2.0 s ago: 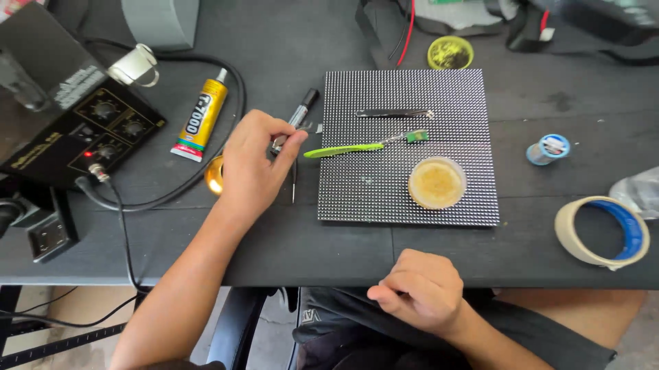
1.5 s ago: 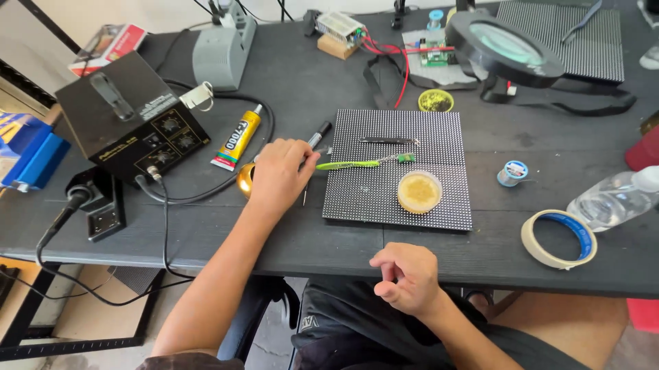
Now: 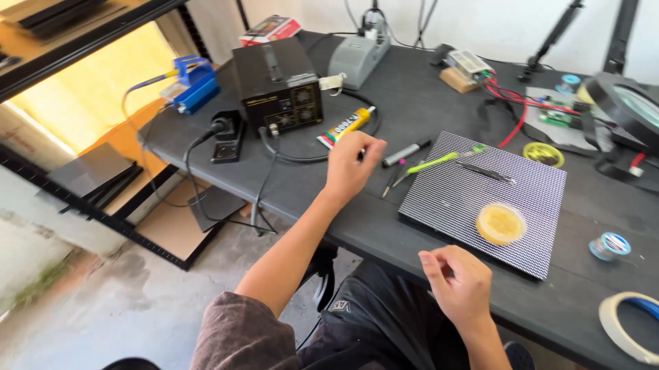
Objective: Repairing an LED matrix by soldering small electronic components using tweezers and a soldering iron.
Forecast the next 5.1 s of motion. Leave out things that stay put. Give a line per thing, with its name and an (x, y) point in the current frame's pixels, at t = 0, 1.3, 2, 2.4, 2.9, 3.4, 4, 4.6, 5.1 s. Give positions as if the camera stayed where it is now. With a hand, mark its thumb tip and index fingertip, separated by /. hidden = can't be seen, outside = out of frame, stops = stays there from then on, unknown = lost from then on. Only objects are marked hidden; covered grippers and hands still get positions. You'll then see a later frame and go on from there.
green toothbrush: (447, 157) (447, 157) (447, 157) (447, 157) (447, 157) (472, 164) (412, 134) (410, 141) (410, 141)
soldering iron: (209, 134) (434, 230) (559, 274) (506, 272) (504, 279) (506, 281) (507, 283) (520, 281) (564, 262)
black tweezers: (485, 173) (485, 173) (485, 173) (485, 173) (485, 173) (485, 173) (485, 173) (500, 176) (355, 265)
square LED matrix panel: (487, 200) (487, 200) (487, 200) (487, 200) (486, 196) (501, 201) stops
left hand: (376, 143)/(374, 148) (427, 220)/(401, 237) (436, 304)/(432, 307) (440, 164)/(443, 147) (441, 178)/(441, 148) (446, 184)/(438, 177) (405, 138)/(392, 135) (496, 170)/(492, 165) (355, 243)/(361, 249)
right hand: (425, 254)/(428, 269) (438, 261)/(472, 243) (559, 256)/(572, 252) (504, 241)/(515, 235) (499, 243)/(512, 238) (506, 245)/(516, 239) (514, 242)/(520, 237) (529, 244)/(534, 241) (571, 265)/(537, 281)

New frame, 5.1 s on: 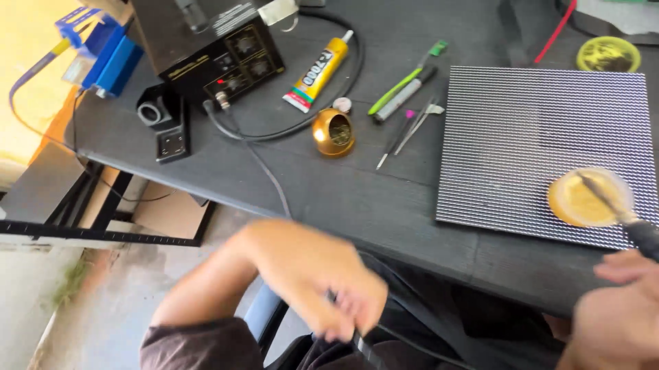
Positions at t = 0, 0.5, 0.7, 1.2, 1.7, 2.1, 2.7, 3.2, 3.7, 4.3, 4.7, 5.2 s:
soldering iron: (640, 234) (626, 236) (621, 237) (632, 253) (637, 255) (646, 244) (655, 257) (581, 216) (580, 219) (598, 233) (623, 240) (599, 218)
black tweezers: (358, 341) (365, 247) (214, 49) outside outside (303, 33) (487, 140) (481, 145) (499, 129) (336, 197) (350, 75) (481, 119)
black soldering station: (211, 43) (211, 43) (211, 43) (214, 36) (246, 47) (250, 42) stops
left hand: (351, 335)/(362, 328) (342, 238)/(363, 240) (200, 34)/(204, 12) outside/(167, 2) outside/(196, 3) outside/(247, 31) (500, 142)/(507, 132) (489, 139)/(495, 130) (490, 126)/(505, 100) (332, 213)/(343, 202) (359, 95)/(358, 96) (474, 115)/(492, 107)

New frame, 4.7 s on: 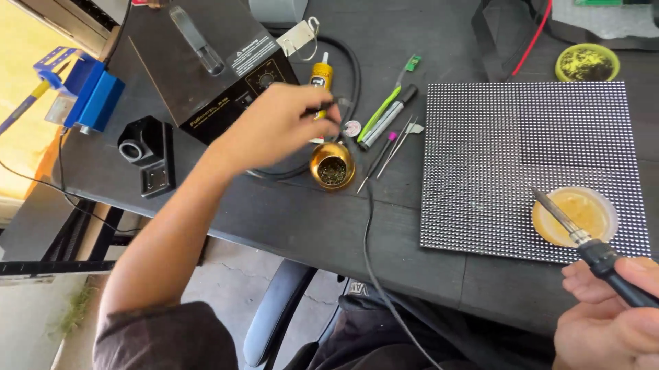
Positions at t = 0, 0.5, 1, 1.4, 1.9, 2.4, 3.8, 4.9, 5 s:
soldering iron: (613, 272) (585, 253) (545, 249) (536, 260) (529, 263) (526, 264) (525, 261) stops
black tweezers: (324, 107) (465, 143) (452, 155) (455, 167) (454, 162) (459, 143) (457, 155) stops
left hand: (332, 130)/(332, 131) (448, 151)/(467, 139) (469, 168)/(467, 157) (475, 173)/(487, 155) (471, 175)/(479, 156) (464, 151)/(478, 154) (465, 166)/(467, 157) stops
right hand: outside/(627, 263) (606, 279)/(587, 243) (562, 263)/(555, 241) (544, 283)/(545, 253) (525, 293)/(543, 255) (526, 290)/(534, 260) (526, 283)/(529, 258) stops

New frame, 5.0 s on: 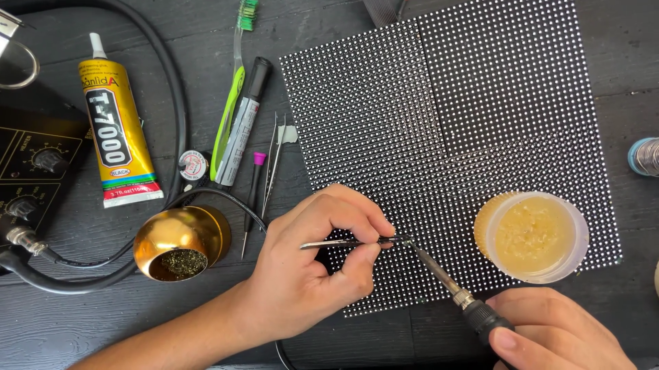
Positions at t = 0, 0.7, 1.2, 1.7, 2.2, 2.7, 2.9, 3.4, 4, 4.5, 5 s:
soldering iron: (487, 325) (487, 324) (488, 324) outside outside outside outside (556, 369) (542, 336) (539, 347) (595, 343)
black tweezers: (350, 244) (348, 241) (349, 239) (373, 172) hidden hidden hidden (352, 149) stops
blue solder wire spool: (646, 157) (646, 157) (646, 157) (646, 157) (646, 157) outside (614, 187) (334, 212) (347, 267) (359, 280) (367, 286)
left hand: (373, 242)/(371, 241) (372, 241)/(367, 240) (374, 243)/(368, 240) (379, 204)/(425, 185) outside outside outside (344, 265)/(360, 230) (388, 277)/(391, 271) (384, 273)/(376, 284) (394, 292)/(381, 298)
right hand: (492, 357)/(497, 333) (491, 358)/(495, 330) (495, 357)/(496, 328) outside outside outside outside outside/(574, 359) (568, 354)/(512, 326) outside/(559, 367) (628, 339)/(535, 316)

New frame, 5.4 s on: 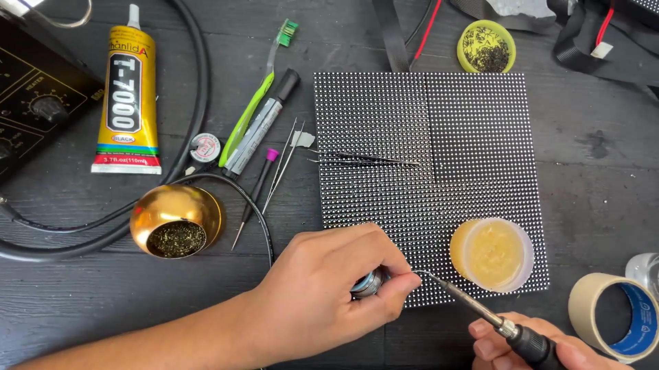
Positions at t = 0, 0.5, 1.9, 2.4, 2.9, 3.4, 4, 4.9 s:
blue solder wire spool: (368, 283) (366, 283) (364, 283) (365, 283) (365, 283) (364, 283) (365, 283) (357, 263)
left hand: (412, 277)/(399, 280) (408, 277)/(395, 280) (406, 276)/(387, 281) (405, 277)/(390, 280) (404, 277)/(389, 279) (404, 277)/(391, 279) (406, 279)/(390, 284) (400, 264)/(381, 259)
right hand: (559, 338)/(485, 328) (559, 337)/(487, 332) (560, 348)/(499, 353) (557, 348)/(501, 343) (556, 339)/(489, 331) (561, 339)/(491, 337) (565, 338)/(499, 345) outside/(548, 343)

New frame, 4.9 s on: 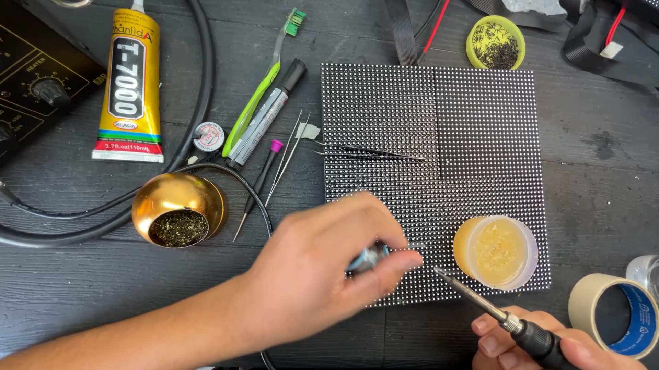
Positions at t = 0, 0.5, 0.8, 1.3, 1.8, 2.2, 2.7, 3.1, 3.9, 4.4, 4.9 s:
soldering iron: (537, 342) (527, 360) (535, 369) (518, 357) (512, 348) (497, 324) (481, 320) (479, 327) (480, 334) (478, 342) (477, 345)
black tweezers: (371, 153) (371, 153) (371, 153) (381, 156) (385, 158) (395, 226) (360, 232) (359, 238) (353, 244) (350, 254) (349, 255)
blue solder wire spool: (368, 258) (357, 146) (368, 112) (374, 111) stops
left hand: (416, 259)/(396, 254) (406, 167)/(396, 134) (382, 134)/(412, 102) (406, 174)/(406, 157) (399, 152)/(395, 161) (427, 228)/(442, 205) (406, 224)/(420, 198) (400, 224)/(416, 222) (407, 230)/(419, 220) (398, 239)/(405, 234) (397, 240)/(405, 235)
right hand: outside/(556, 343) outside/(547, 354) outside/(524, 342) outside/(505, 332) outside/(499, 332) (520, 363)/(491, 319) (495, 300)/(476, 269) (495, 310)/(473, 282) (486, 321)/(461, 305) (488, 344)/(463, 335) (489, 355)/(465, 346)

